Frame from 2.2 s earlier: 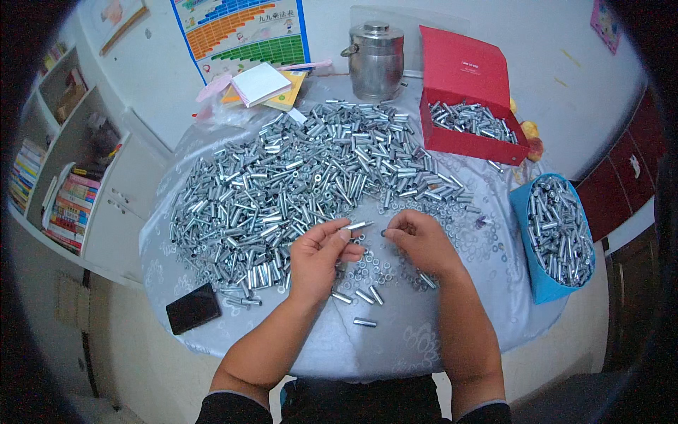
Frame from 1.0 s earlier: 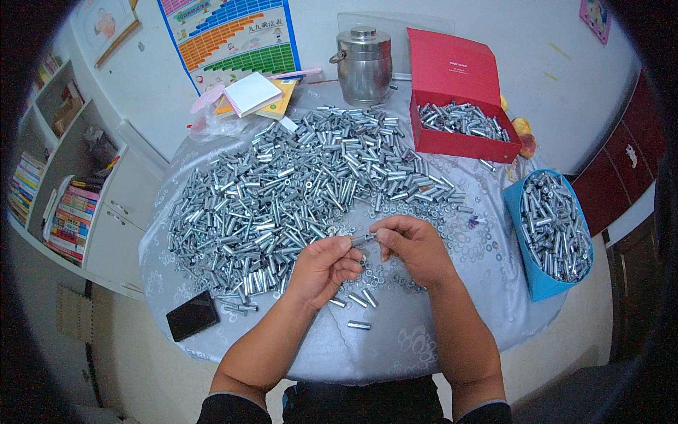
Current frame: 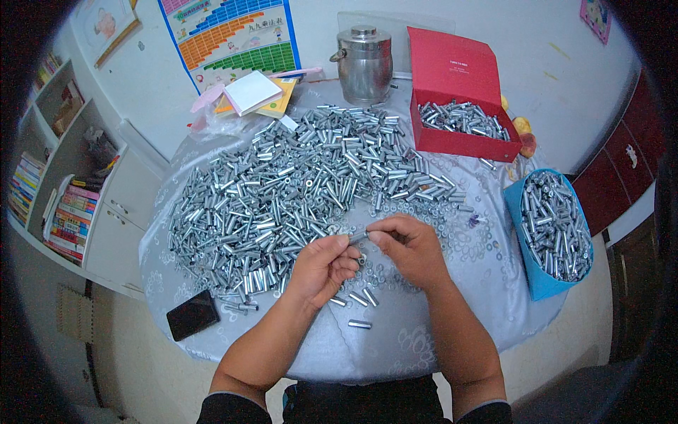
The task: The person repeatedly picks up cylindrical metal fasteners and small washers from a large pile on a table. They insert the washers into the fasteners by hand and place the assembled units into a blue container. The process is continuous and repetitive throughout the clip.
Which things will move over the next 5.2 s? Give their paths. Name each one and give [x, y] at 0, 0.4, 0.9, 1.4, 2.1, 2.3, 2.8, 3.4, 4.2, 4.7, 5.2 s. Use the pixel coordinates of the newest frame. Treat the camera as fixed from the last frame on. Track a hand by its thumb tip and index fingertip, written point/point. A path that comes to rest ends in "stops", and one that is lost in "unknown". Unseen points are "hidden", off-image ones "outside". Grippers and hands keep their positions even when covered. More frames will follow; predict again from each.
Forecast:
left hand: [339, 239]/[350, 243] [343, 238]/[352, 231] [336, 238]/[344, 230] [339, 239]/[347, 232] stops
right hand: [375, 236]/[373, 231] [379, 234]/[377, 227] [375, 256]/[375, 247] [383, 268]/[385, 259] [384, 234]/[380, 232] [382, 236]/[378, 230] [380, 240]/[382, 237] [379, 237]/[383, 239] [383, 234]/[385, 241] [373, 244]/[378, 242] [378, 236]/[380, 241]

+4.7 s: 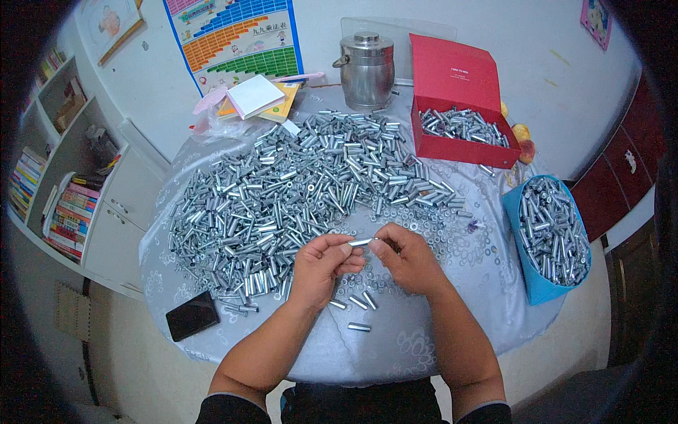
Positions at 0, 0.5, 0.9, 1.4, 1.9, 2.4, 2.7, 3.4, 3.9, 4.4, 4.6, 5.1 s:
silver expansion bolt with sleeve: [360, 243] [362, 242] [363, 244] [362, 246] [359, 245] [359, 245] [367, 247] [438, 270] [514, 284] [533, 285] [538, 273] [533, 260]
small hex nut: [377, 241] [376, 240] [376, 242] hidden hidden hidden hidden hidden [522, 289] [538, 293] hidden hidden
left hand: [344, 245]/[351, 239] [348, 246]/[351, 240] [349, 247]/[351, 241] [351, 250]/[353, 241] [351, 251]/[352, 242] [352, 252]/[352, 242] [359, 258]/[359, 247] [428, 278]/[430, 265] [505, 278]/[507, 271] [525, 280]/[528, 273] [529, 266]/[535, 260] [516, 259]/[532, 251]
right hand: [374, 248]/[378, 246] [379, 240]/[380, 245] [382, 233]/[383, 244] [376, 245]/[381, 255] [376, 238]/[381, 254] [376, 243]/[378, 249] [381, 239]/[384, 253] [449, 269]/[446, 282] [517, 290]/[518, 286] [530, 294]/[535, 285] [536, 285]/[542, 277] [537, 276]/[543, 270]

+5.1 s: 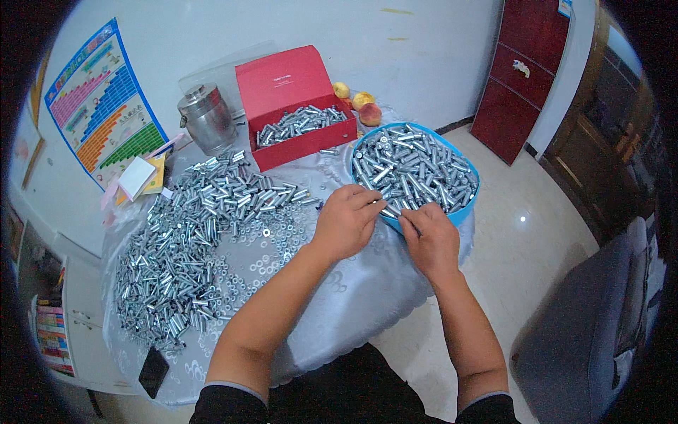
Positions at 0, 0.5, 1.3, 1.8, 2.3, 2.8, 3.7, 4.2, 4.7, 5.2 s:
silver metal sleeve: hidden hidden hidden [253, 302] [251, 280] [238, 272] [236, 267] [235, 256] [239, 256] [233, 261]
threaded steel bolt: hidden hidden hidden hidden hidden [207, 272] [218, 269] [220, 272] [228, 267] [226, 270]
left hand: [372, 217]/[384, 202] [307, 242]/[314, 224] [220, 282]/[221, 274] [197, 274]/[195, 269] [206, 294]/[203, 285] [204, 277]/[207, 269] [217, 276]/[216, 269] [219, 274]/[221, 261] [224, 278]/[224, 268] [220, 277]/[221, 259]
right hand: [403, 222]/[406, 214] [392, 230]/[398, 214] [256, 302]/[259, 291] [258, 305]/[250, 293] [250, 285]/[244, 273] [243, 275]/[240, 267] [242, 274]/[238, 264] [240, 262]/[239, 253] [245, 255]/[245, 249] [242, 261]/[237, 252]

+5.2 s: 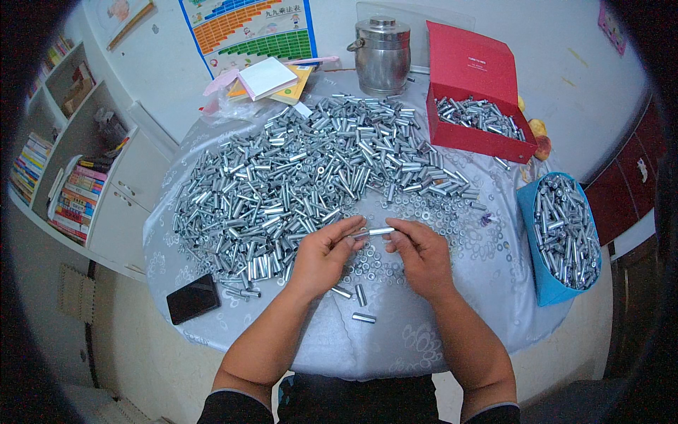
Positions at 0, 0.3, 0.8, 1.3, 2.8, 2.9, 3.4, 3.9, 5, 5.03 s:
silver metal sleeve: [381, 231] [378, 235] [375, 237] [360, 225] [352, 216] [356, 221] [365, 228] [354, 219] [366, 226] [366, 226]
threaded steel bolt: [362, 234] [361, 235] [375, 237] [363, 225] [355, 216] [360, 220] [366, 228] [357, 218] [368, 226] [368, 226]
small steel washer: hidden hidden hidden hidden [377, 228] [384, 221] [379, 227] [365, 217] [378, 225] [378, 225]
left hand: [352, 239]/[359, 219] [351, 237]/[359, 214] [364, 245]/[368, 222] [347, 224]/[351, 221] [337, 219]/[346, 215] [338, 221]/[348, 217] [344, 226]/[357, 226] [333, 218]/[346, 216] [346, 225]/[359, 225] [346, 225]/[359, 225]
right hand: [394, 237]/[390, 223] [390, 242]/[387, 227] [382, 247]/[380, 233] [393, 234]/[391, 231] [382, 232]/[384, 228] [389, 223]/[389, 221] [384, 226]/[381, 224] [386, 240]/[389, 233] [392, 220]/[387, 223] [392, 220]/[387, 223]

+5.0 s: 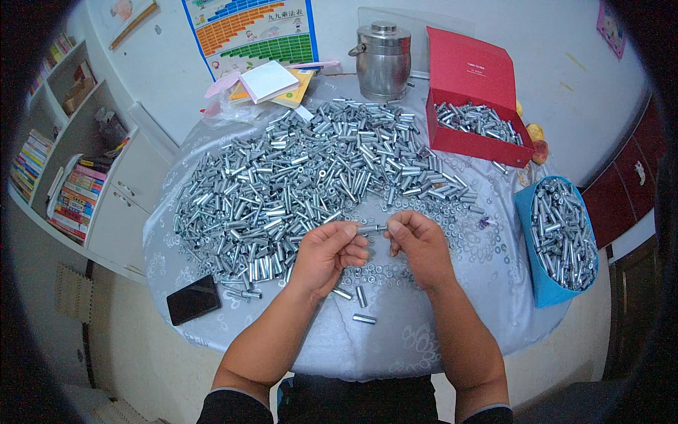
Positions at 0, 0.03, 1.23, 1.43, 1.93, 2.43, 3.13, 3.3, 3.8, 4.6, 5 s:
small steel washer: [378, 228] [378, 228] [368, 218] [368, 218] [372, 220] [378, 225] [381, 228] [381, 229] hidden hidden hidden
small hex nut: hidden hidden hidden hidden [395, 220] [386, 225] [387, 227] stops
right hand: [392, 223]/[386, 226] [391, 223]/[387, 226] [374, 273]/[377, 263] [372, 274]/[376, 265] [395, 229]/[397, 217] [389, 233]/[391, 222] [390, 236]/[391, 221] [390, 236]/[390, 226] [392, 230]/[391, 236] [394, 233]/[393, 240] [393, 231]/[394, 241]

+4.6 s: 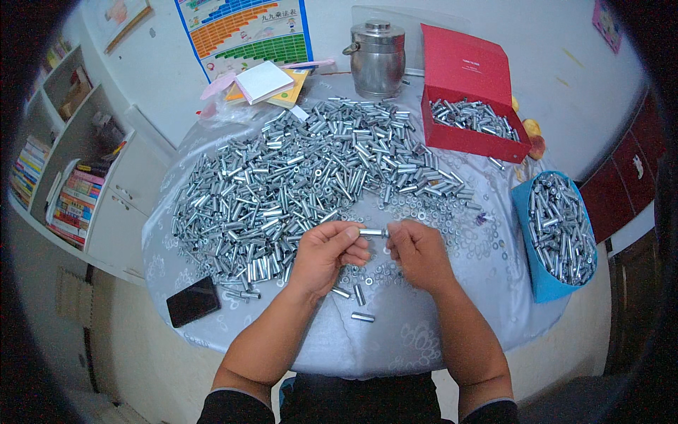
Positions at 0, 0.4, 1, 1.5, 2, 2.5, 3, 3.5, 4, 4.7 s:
silver metal sleeve: [370, 232] [370, 230] [368, 230] [373, 231] [374, 231] [438, 235] [526, 257] [544, 247] hidden hidden
threaded steel bolt: [371, 232] [372, 230] [370, 230] [374, 231] [375, 231] [439, 235] [527, 257] [544, 247] hidden hidden
small hex nut: [386, 233] [385, 230] [385, 230] [387, 231] [420, 236] [453, 240] [533, 268] hidden hidden hidden
left hand: [351, 229]/[361, 228] [351, 228]/[362, 227] [349, 225]/[359, 224] [355, 228]/[363, 226] [358, 231]/[365, 227] [422, 230]/[428, 229] [519, 246]/[518, 242] [536, 232]/[535, 226] [523, 229]/[525, 217] [532, 240]/[542, 208]
right hand: [391, 231]/[390, 238] [390, 229]/[391, 239] [391, 229]/[390, 229] [390, 229]/[389, 237] [390, 228]/[389, 243] [450, 247]/[451, 233] [530, 274]/[538, 265] [549, 262]/[556, 257] [548, 261]/[556, 256] [551, 266]/[562, 255]

